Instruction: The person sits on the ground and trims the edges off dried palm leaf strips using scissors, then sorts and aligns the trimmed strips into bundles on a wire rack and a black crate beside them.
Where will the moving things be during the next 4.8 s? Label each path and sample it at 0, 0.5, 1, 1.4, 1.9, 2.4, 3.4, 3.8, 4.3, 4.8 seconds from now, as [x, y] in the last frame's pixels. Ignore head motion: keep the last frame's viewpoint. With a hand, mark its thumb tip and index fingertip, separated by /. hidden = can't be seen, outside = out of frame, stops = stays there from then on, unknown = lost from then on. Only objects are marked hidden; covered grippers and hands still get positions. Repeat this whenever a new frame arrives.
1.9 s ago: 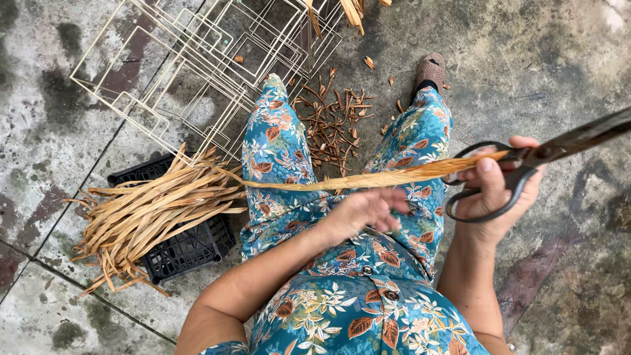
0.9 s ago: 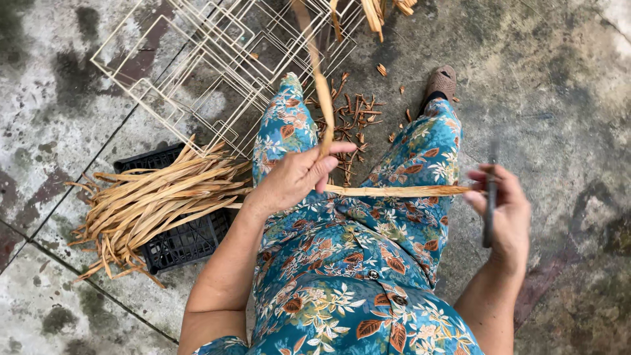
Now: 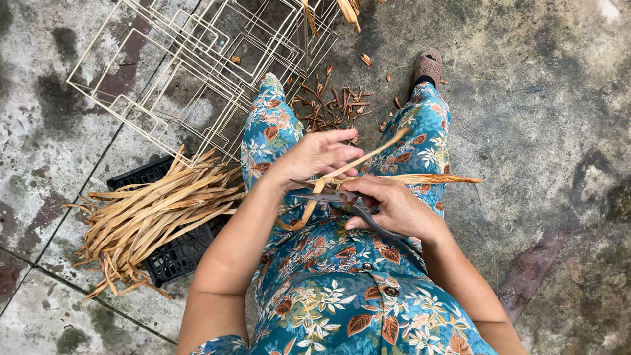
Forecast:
black-handled scissors: [347, 200] [382, 186] [400, 156] [414, 154] [397, 156] [385, 135] [241, 29] stops
long dried palm leaf strip: [320, 185] [330, 163] [298, 195] [281, 194] [290, 199] [273, 225] [263, 231] [255, 226] [186, 138] [204, 31]
left hand: [346, 150]/[354, 134] [321, 131]/[331, 113] [331, 144]/[342, 132] [243, 135]/[245, 117] [248, 165]/[244, 147] [332, 196]/[334, 188] [271, 200]/[275, 195] [272, 184]/[274, 178] [115, 179]/[110, 168] [121, 77]/[99, 68]
right hand: [348, 229]/[343, 189] [372, 219]/[375, 176] [390, 186]/[393, 152] [401, 175]/[410, 150] [409, 174]/[405, 150] [380, 157]/[383, 125] [258, 52]/[243, 14] [272, 119]/[239, 120] [326, 66]/[322, 69] [279, 74]/[276, 73]

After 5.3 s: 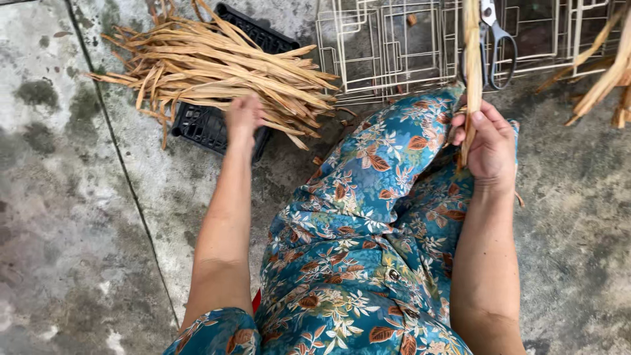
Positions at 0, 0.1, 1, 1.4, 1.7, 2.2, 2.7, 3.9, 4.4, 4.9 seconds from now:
long dried palm leaf strip: [473, 49] [471, 50] [469, 46] [447, 71] [374, 118] [418, 147] [427, 158] [406, 117] hidden hidden
bunch of dried palm strips: hidden hidden [240, 95] [265, 105] [330, 119] [370, 142] [374, 149] [370, 145] [346, 96] [417, 29]
left hand: [258, 80]/[256, 86] [268, 71]/[243, 80] [258, 82]/[255, 83] [289, 111]/[293, 95] [366, 156]/[375, 123] [393, 177]/[407, 161] [396, 193]/[407, 189] [382, 154]/[401, 137] unknown
right hand: [476, 112]/[467, 99] [473, 112]/[464, 98] [469, 108]/[462, 95] [436, 127]/[438, 101] [400, 196]/[398, 170] [415, 238]/[420, 203] [411, 225]/[417, 195] [383, 230]/[397, 194] [420, 232]/[425, 195] [430, 130]/[432, 108]

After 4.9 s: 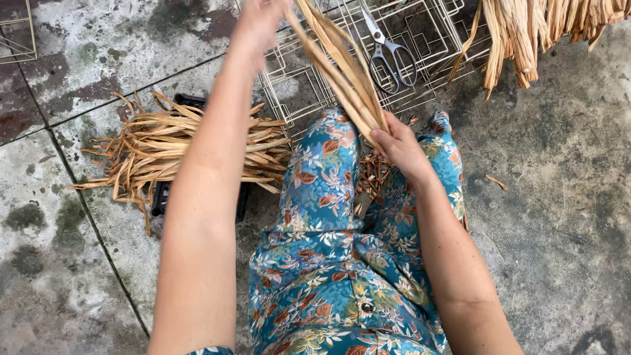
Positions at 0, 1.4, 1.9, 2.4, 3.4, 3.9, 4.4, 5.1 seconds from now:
black-handled scissors: [380, 39] [380, 39] [431, 9] [448, 16] [443, 23] stops
bunch of dried palm strips: [330, 59] [326, 53] [324, 49] [337, 58] [334, 80] stops
bunch of dried palm strips: hidden hidden hidden hidden hidden [180, 126] [195, 137] [329, 195]
left hand: [298, 3]/outside [327, 63]/[308, 37] [322, 63]/[301, 38] [318, 53]/[302, 29] [226, 122]/[224, 109] [169, 109]/[158, 102] [202, 154]/[205, 154] [325, 206]/[327, 192]
right hand: [371, 131]/[367, 115] [392, 76]/[404, 58] [426, 51]/[438, 34] [449, 52]/[460, 31] [454, 71]/[455, 62] [448, 79]/[448, 71] [368, 133]/[364, 117] [353, 188]/[346, 174]

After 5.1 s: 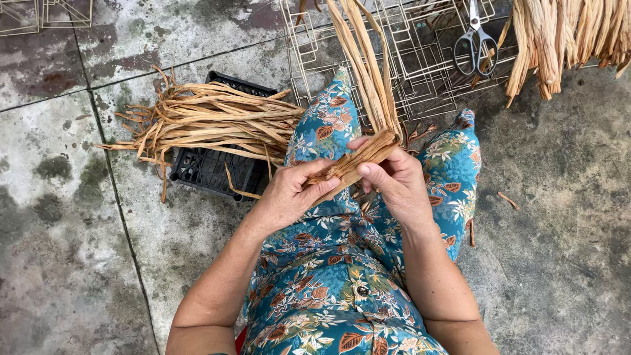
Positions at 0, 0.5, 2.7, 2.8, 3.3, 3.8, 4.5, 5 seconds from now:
bunch of dried palm strips: [340, 173] [342, 169] [377, 62] [378, 67] [374, 76] [368, 73] stops
bunch of dried palm strips: hidden hidden hidden hidden hidden hidden [232, 121] [281, 132]
left hand: [335, 181]/[338, 170] [344, 167]/[354, 137] [357, 38]/[349, 20] [362, 67]/[358, 47] [301, 68]/[300, 55] [235, 122]/[244, 97] [236, 130]/[231, 118] [286, 148]/[279, 135]
right hand: [364, 165]/[359, 152] [346, 177]/[347, 171] [389, 114]/[402, 106] [387, 117]/[402, 101] [377, 133]/[405, 103] [397, 120]/[419, 97] [403, 115]/[423, 100] [365, 147]/[369, 124]

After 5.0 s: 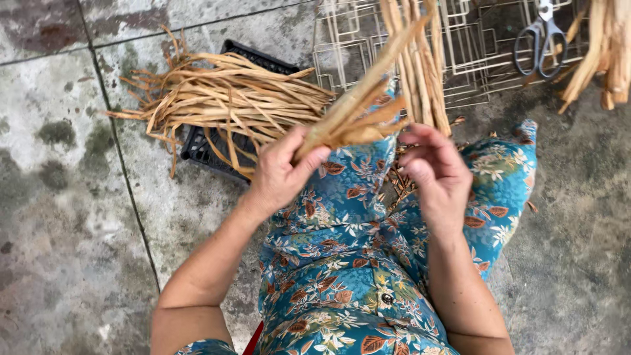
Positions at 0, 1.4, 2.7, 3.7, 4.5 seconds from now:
bunch of dried palm strips: [320, 133] [364, 193] [443, 59] [437, 70] [437, 70]
left hand: [325, 153]/[318, 137] [356, 215]/[349, 196] [370, 41]/[356, 6] [238, 103]/[222, 96] [266, 76]/[269, 70]
right hand: [413, 159]/[420, 134] [450, 175]/[498, 128] [439, 89]/[450, 87] [495, 104]/[493, 98] [486, 101]/[482, 98]

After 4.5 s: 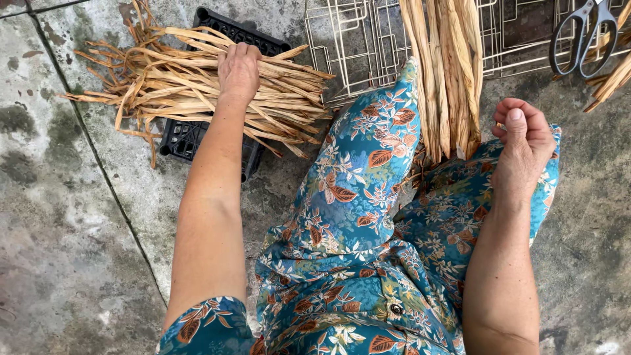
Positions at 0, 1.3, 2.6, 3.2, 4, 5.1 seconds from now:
bunch of dried palm strips: [237, 61] [224, 68] [387, 238] [409, 237] [379, 255] [466, 38]
left hand: [255, 59]/[258, 51] [239, 74]/[238, 59] [363, 253]/[362, 231] [405, 274]/[405, 207] [390, 281]/[392, 245] unknown
right hand: [515, 108]/[509, 103] [498, 110]/[493, 104] [448, 258]/[424, 167] [389, 250]/[393, 212] [398, 305]/[409, 255] [475, 95]/[486, 91]

